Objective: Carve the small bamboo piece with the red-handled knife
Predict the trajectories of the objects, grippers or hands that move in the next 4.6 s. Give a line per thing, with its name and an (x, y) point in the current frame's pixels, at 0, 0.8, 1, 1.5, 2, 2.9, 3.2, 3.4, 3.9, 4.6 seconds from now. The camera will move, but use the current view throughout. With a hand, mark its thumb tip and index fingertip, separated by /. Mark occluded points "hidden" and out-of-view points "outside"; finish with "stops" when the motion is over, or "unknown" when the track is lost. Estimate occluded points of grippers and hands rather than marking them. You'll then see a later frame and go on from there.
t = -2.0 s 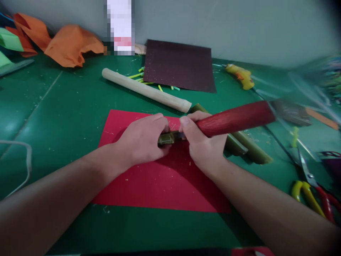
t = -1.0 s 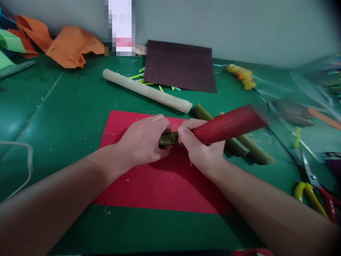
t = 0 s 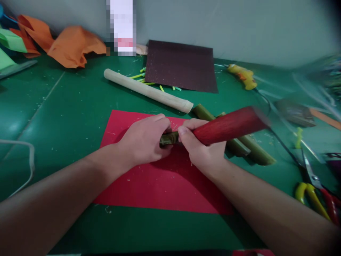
red-handled carving knife: (223, 127) (226, 130) (233, 125) (232, 126) (234, 125) (226, 128) (231, 127) (228, 127) (233, 125) (228, 126)
right hand: (178, 126)/(185, 141) (179, 125)/(184, 138) (184, 119)/(186, 133) (184, 122)/(187, 137) (185, 120)/(187, 135) (179, 125)/(185, 140) (184, 122)/(187, 137) (181, 127)/(188, 143) (184, 122)/(186, 137) (180, 124)/(185, 140)

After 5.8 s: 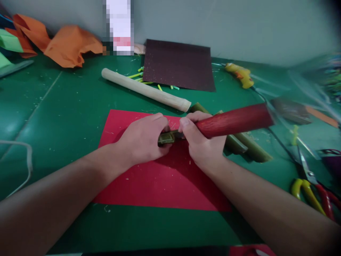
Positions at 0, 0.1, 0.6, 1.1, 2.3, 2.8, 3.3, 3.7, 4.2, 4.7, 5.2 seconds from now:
red-handled carving knife: (226, 123) (226, 123) (223, 122) (225, 122) (228, 124) (223, 126) (228, 124) (228, 124) (225, 124) (228, 123) (240, 136)

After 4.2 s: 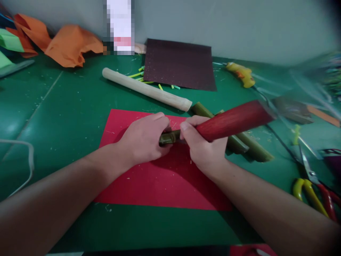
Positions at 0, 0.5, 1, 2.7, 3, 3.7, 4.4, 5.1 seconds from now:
red-handled carving knife: (226, 123) (229, 122) (243, 135) (146, 104) (141, 107) (132, 110) (130, 112) (131, 105)
small green bamboo piece: (172, 137) (172, 137) (167, 133) (168, 137) (168, 137) (162, 138) stops
left hand: (167, 141)/(164, 136) (167, 141)/(164, 135) (162, 137)/(160, 133) (171, 102)/(163, 105) (151, 103)/(150, 105) (160, 108)/(164, 107) (161, 116)/(158, 131) (161, 119)/(160, 131)
right hand: (181, 121)/(185, 136) (182, 119)/(186, 133) (187, 119)/(187, 136) (178, 124)/(179, 126) (172, 127)/(179, 127) (164, 145)/(165, 137) (157, 146)/(159, 137) (160, 145)/(156, 138)

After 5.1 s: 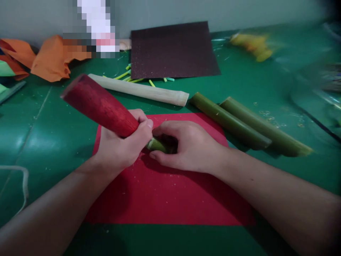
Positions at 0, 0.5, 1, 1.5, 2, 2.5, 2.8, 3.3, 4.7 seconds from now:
red-handled carving knife: (108, 114) (106, 114) (99, 113) (105, 112) (101, 119) (103, 118) (98, 121) (105, 114) (110, 109)
left hand: (149, 123)/(149, 138) (148, 125)/(145, 143) (151, 123)/(147, 141) (152, 123)/(148, 142) (150, 120)/(151, 135) (153, 122)/(146, 144) (150, 116)/(148, 133) (151, 119)/(149, 137) (151, 125)/(148, 140)

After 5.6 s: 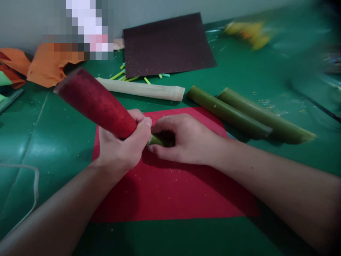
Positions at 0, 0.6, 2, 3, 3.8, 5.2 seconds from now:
red-handled carving knife: (104, 110) (108, 110) (116, 111) (104, 111) (110, 109) (97, 108)
left hand: (148, 121)/(146, 135) (148, 123)/(145, 137) (151, 125)/(145, 141) (150, 121)/(145, 140) (151, 122)/(143, 142) (148, 115)/(142, 138)
right hand: (152, 146)/(153, 142) (151, 149)/(162, 141) (152, 148)/(157, 142) stops

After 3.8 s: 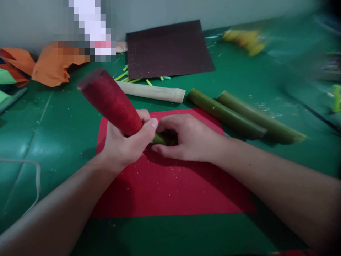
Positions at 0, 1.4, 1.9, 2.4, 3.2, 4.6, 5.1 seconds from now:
red-handled carving knife: (116, 108) (104, 107) (116, 110) (110, 107) (93, 108) (107, 114) (113, 112)
left hand: (154, 121)/(146, 140) (151, 115)/(145, 136) (157, 122)/(148, 141) (157, 114)/(146, 138) (148, 106)/(146, 131) (153, 115)/(147, 138) (154, 114)/(149, 133)
right hand: (155, 145)/(159, 141) (154, 147)/(158, 140) (155, 147)/(159, 141) (154, 148)/(157, 141) (153, 148)/(157, 139) (158, 140)/(157, 139) (153, 148)/(158, 140)

